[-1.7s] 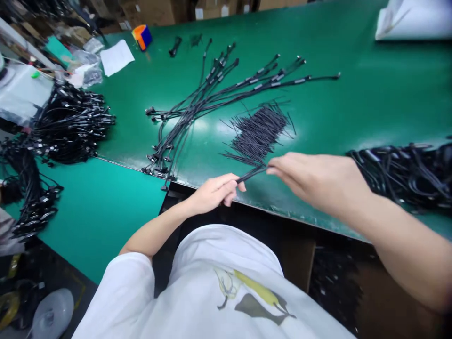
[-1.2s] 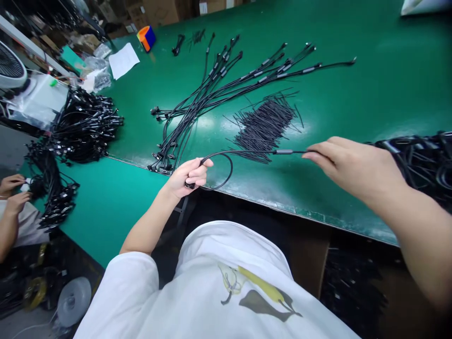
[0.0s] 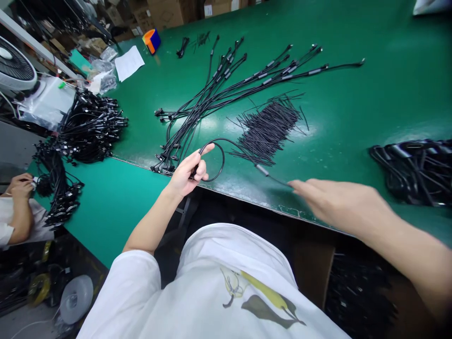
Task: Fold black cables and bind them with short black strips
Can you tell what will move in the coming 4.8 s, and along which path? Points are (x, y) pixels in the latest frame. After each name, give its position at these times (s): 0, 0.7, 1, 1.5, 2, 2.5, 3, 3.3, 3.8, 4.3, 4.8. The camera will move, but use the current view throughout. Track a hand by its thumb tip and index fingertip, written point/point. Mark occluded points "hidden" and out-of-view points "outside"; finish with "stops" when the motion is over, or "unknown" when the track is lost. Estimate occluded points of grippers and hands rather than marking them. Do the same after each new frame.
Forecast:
black cable: (225, 147) (245, 175) (251, 176) (253, 185) (247, 184) (250, 188) (244, 188) (241, 190) (243, 191) (236, 182) (222, 165)
left hand: (203, 154)/(213, 149) (247, 191)/(247, 195) (241, 176)/(242, 189) (265, 215)/(252, 193) (244, 176)/(242, 184) (246, 181)/(248, 188) (232, 180)/(237, 189) (229, 181)/(235, 190) (227, 183)/(234, 190) (217, 173)/(229, 173) (207, 158)/(217, 157)
right hand: (302, 190)/(295, 188) (256, 197)/(254, 199) (250, 181)/(250, 174) (258, 179)/(252, 179) (259, 182)/(263, 165) (269, 175)/(263, 174) (270, 192)/(266, 178) (257, 188)/(252, 178) (266, 173)/(262, 172) (275, 180)/(269, 173) (264, 211)/(263, 210)

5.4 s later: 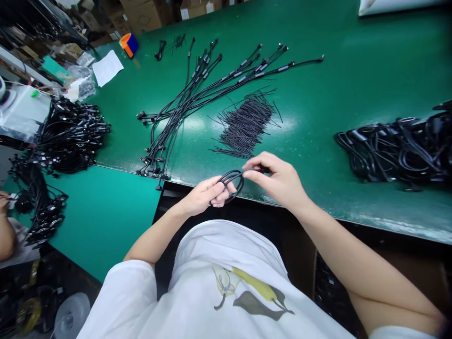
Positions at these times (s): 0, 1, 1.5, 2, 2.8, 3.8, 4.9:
black cable: (232, 183) (240, 186) (230, 213) (232, 257) (222, 228) (230, 226) (226, 170)
left hand: (226, 182)/(231, 190) (235, 190)/(239, 198) (225, 212)/(220, 219) (222, 258)/(212, 262) (228, 244)/(229, 214) (235, 234)/(230, 233) (228, 173)/(227, 184)
right hand: (243, 171)/(244, 169) (251, 155)/(244, 156) (237, 208)/(231, 203) (248, 253)/(235, 251) (238, 225)/(230, 218) (242, 225)/(242, 231) (281, 129)/(283, 131)

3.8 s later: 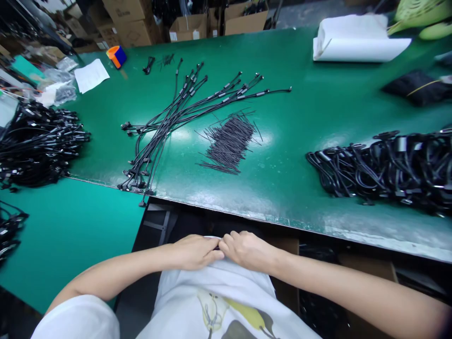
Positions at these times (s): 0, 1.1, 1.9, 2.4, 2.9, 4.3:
black cable: (218, 245) (213, 187) (229, 201) (231, 209) (226, 201) (229, 212)
short black twist tie: hidden (259, 137) hidden hidden hidden (229, 209)
left hand: (223, 254)/(218, 252) (215, 190)/(215, 200) (221, 209)/(225, 207) (230, 216)/(220, 220) (228, 200)/(228, 204) (236, 215)/(242, 217)
right hand: (230, 243)/(230, 249) (262, 147)/(264, 149) (219, 217)/(219, 213) (224, 222)/(228, 221) (226, 204)/(226, 208) (237, 209)/(240, 216)

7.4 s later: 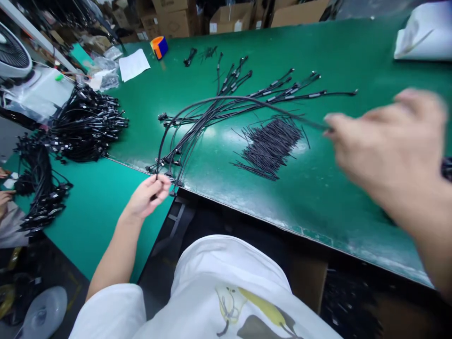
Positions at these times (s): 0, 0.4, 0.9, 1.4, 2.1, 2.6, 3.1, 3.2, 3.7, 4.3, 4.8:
black cable: (222, 98) (263, 201) (221, 167) (217, 168) (249, 199) (262, 201) (267, 217) (267, 225) (273, 230) (273, 210) (243, 191)
left hand: (163, 178)/(166, 179) (251, 209)/(254, 220) (189, 161)/(203, 158) (187, 161)/(199, 160) (244, 191)/(242, 204) (257, 213)/(257, 198) (271, 231)/(260, 236) (266, 222)/(261, 235) (278, 229)/(278, 238) (266, 214)/(261, 227) (245, 195)/(243, 204)
right hand: (325, 134)/(326, 135) (291, 201)/(300, 204) (308, 195)/(302, 188) (314, 198)/(309, 194) (261, 193)/(259, 205) (278, 186)/(264, 189) (281, 187)/(262, 189) (290, 189)/(266, 198) (311, 187)/(292, 210) (320, 196)/(279, 199) (289, 158)/(289, 160)

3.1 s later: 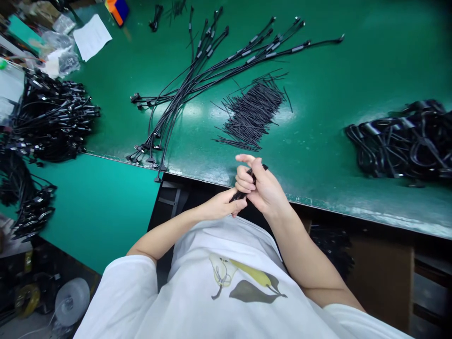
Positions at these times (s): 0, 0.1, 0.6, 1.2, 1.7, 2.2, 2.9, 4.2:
black cable: (245, 188) (246, 196) (251, 200) (250, 181) (223, 167) (240, 166) (249, 179) (236, 193)
short black twist tie: hidden hidden hidden hidden (268, 128) (235, 174) hidden (236, 194)
left hand: (250, 200)/(243, 207) (244, 194)/(244, 207) (255, 198)/(258, 206) (245, 186)/(243, 199) (224, 170)/(226, 180) (239, 171)/(243, 164) (239, 186)/(245, 176) (238, 180)/(252, 184)
right hand: (253, 156)/(239, 162) (262, 157)/(244, 170) (282, 152)/(268, 178) (289, 159)/(255, 169) (269, 126)/(269, 128) (244, 182)/(242, 186) (247, 191)/(246, 192) (240, 193)/(244, 204)

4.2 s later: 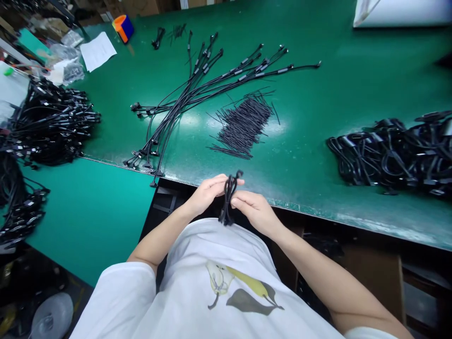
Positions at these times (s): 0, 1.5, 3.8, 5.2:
black cable: (229, 198) (230, 175) hidden hidden
black cable: hidden hidden (180, 102) (127, 78)
left hand: (230, 185)/(244, 189) (234, 174)/(236, 171) (169, 152)/(169, 150) (95, 172)/(109, 173)
right hand: (233, 197)/(236, 208) (234, 181)/(236, 177) (297, 147)/(298, 132) (240, 116)/(237, 123)

